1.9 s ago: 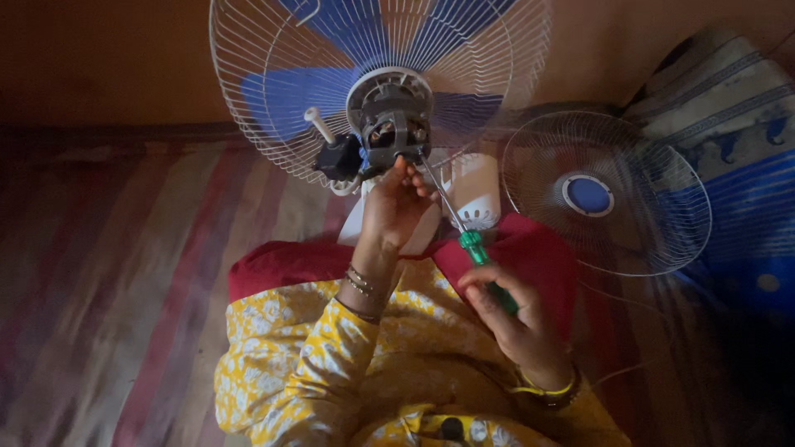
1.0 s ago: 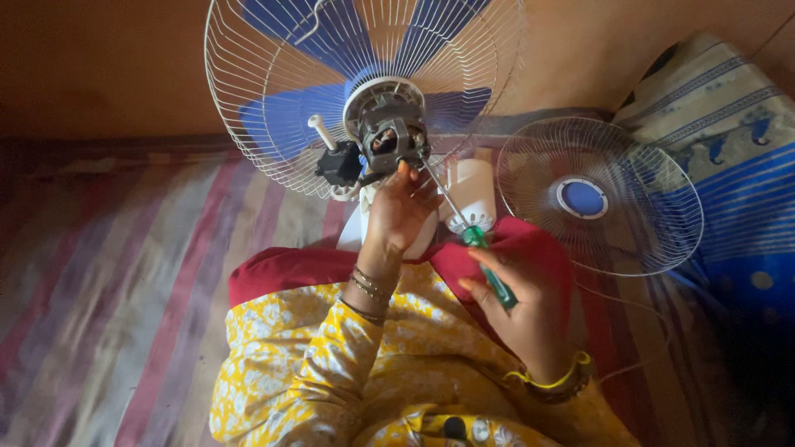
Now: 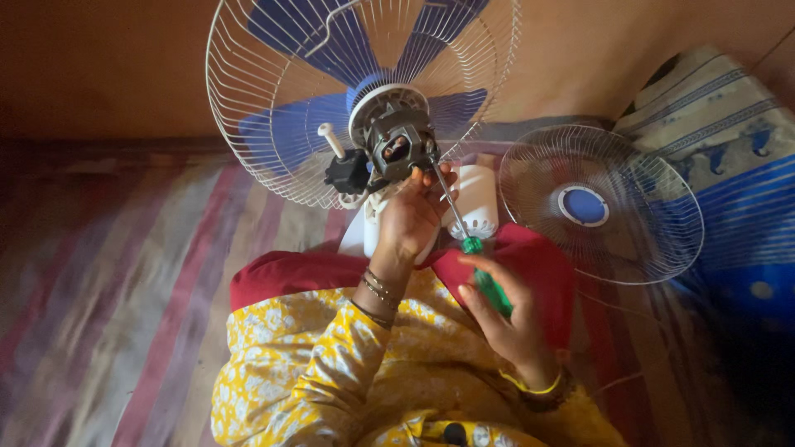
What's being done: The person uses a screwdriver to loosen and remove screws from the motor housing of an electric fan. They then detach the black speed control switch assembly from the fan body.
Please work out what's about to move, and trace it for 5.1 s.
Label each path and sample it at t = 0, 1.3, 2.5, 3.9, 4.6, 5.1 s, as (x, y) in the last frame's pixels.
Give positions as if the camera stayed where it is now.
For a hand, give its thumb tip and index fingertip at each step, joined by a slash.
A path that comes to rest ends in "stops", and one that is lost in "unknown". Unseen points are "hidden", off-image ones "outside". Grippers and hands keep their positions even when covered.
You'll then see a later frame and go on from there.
left hand: (412, 170)/(424, 182) (405, 167)/(418, 177) (409, 167)/(422, 177) (439, 190)/(451, 182) (454, 197)/(463, 196) (446, 193)/(458, 190)
right hand: (463, 287)/(461, 260) (467, 276)/(458, 265) (510, 268)/(503, 251) (516, 278)/(504, 273) (484, 281)/(475, 268) (508, 259)/(491, 253)

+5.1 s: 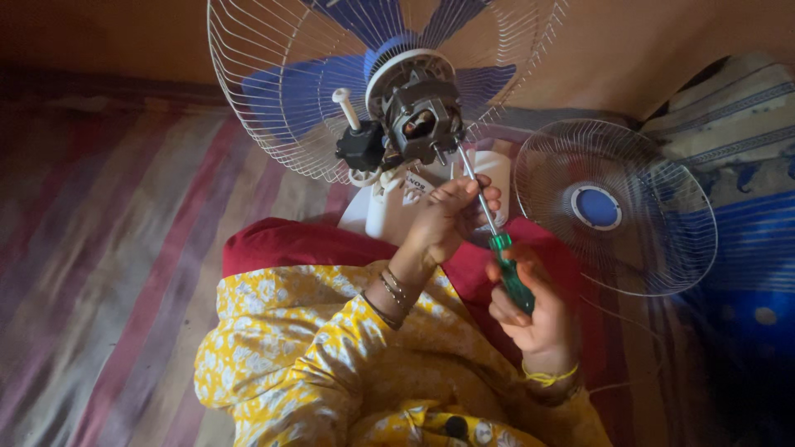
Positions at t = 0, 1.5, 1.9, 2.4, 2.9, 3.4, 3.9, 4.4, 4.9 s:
green-handled screwdriver: (497, 238) (506, 236) (481, 243) (488, 239) (487, 239) (492, 227) (507, 230) (523, 230) (522, 226)
left hand: (470, 184)/(484, 183) (440, 154)/(448, 173) (442, 155)/(449, 173) (438, 156)/(445, 172) (441, 157)/(455, 170) (486, 194)/(500, 205) (465, 183)/(479, 182) (455, 158)/(469, 156) (457, 156)/(465, 160)
right hand: (529, 265)/(512, 255) (543, 260)/(535, 252) (478, 279)/(468, 261) (507, 265)/(486, 244) (510, 262)/(510, 240) (526, 244)/(493, 246) (509, 278)/(515, 243) (526, 266)/(539, 232) (530, 265)/(545, 237)

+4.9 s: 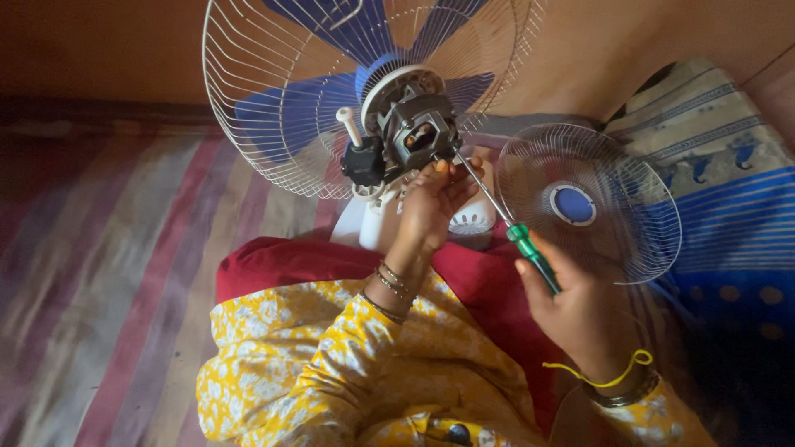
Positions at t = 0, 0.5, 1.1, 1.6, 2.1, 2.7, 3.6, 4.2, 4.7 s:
green-handled screwdriver: (514, 230) (506, 239) (512, 230) (506, 237) (505, 238) (492, 244) (509, 233) (505, 249) (501, 245)
right hand: (526, 266)/(536, 239) (547, 269)/(522, 258) (517, 257)/(513, 240) (548, 264)/(537, 254) (502, 265)/(496, 251) (512, 262)/(506, 249) (538, 245)/(517, 241) (508, 282)/(509, 255) (506, 274)/(509, 247)

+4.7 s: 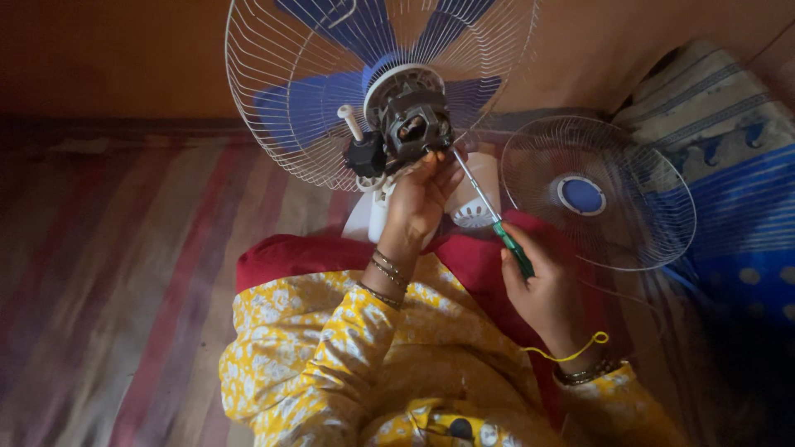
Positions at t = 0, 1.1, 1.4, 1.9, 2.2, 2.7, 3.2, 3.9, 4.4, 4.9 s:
green-handled screwdriver: (498, 225) (508, 214) (506, 218) (504, 215) (507, 222) (508, 211) (510, 213) (509, 212) (508, 220) (501, 213)
right hand: (504, 253)/(506, 226) (511, 245)/(504, 218) (507, 238)/(508, 215) (531, 232)/(513, 226) (504, 251)/(513, 220) (520, 230)/(511, 206) (531, 231)/(521, 209) (533, 224)/(518, 206) (504, 239)/(507, 215) (518, 224)/(504, 207)

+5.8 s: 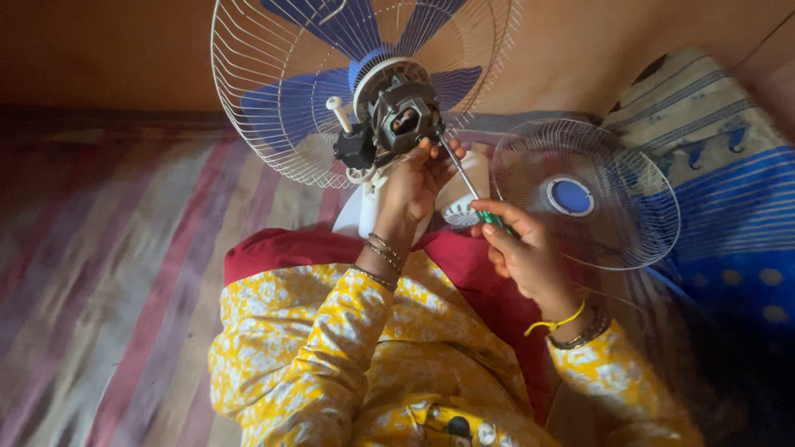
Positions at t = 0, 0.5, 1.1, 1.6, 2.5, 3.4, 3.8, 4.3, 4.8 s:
left hand: (422, 144)/(432, 154) (421, 142)/(432, 156) (418, 141)/(429, 154) (431, 150)/(445, 160) (465, 178)/(479, 178) (477, 194)/(482, 184) (481, 208)/(492, 186) (487, 201)/(485, 201) (482, 201)/(495, 198)
right hand: (487, 231)/(476, 208) (508, 222)/(496, 197) (473, 229)/(463, 212) (504, 220)/(488, 215) (526, 226)/(509, 221) (491, 251)/(499, 226) (524, 226)/(492, 229) (494, 247)/(511, 221) (510, 239)/(478, 256)

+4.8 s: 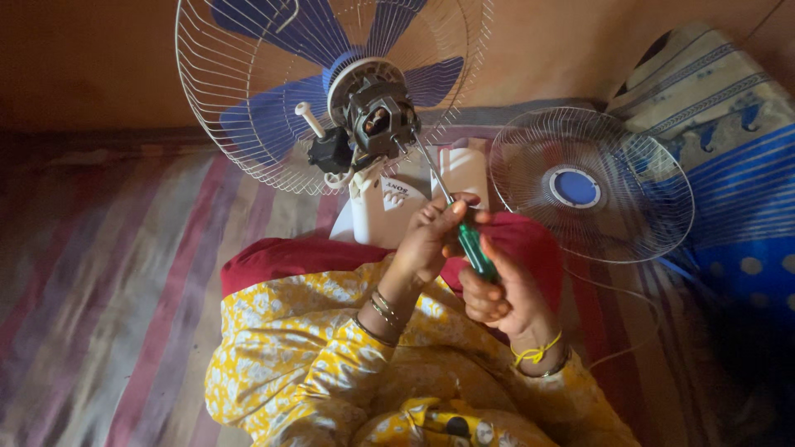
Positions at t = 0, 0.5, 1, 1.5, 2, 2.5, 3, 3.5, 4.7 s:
left hand: (460, 204)/(474, 199) (466, 212)/(470, 210) (464, 218)/(459, 211) (457, 214)/(470, 207) (466, 213)/(455, 210) (458, 213)/(471, 201) (451, 209)/(451, 199) (462, 210)/(464, 212) (468, 216)/(454, 212)
right hand: (493, 241)/(458, 260) (477, 246)/(461, 257) (465, 268)/(473, 247) (490, 243)/(466, 280) (462, 259)/(476, 251) (499, 240)/(467, 261) (475, 248)/(466, 268) (494, 234)/(476, 272) (459, 263)/(485, 222)

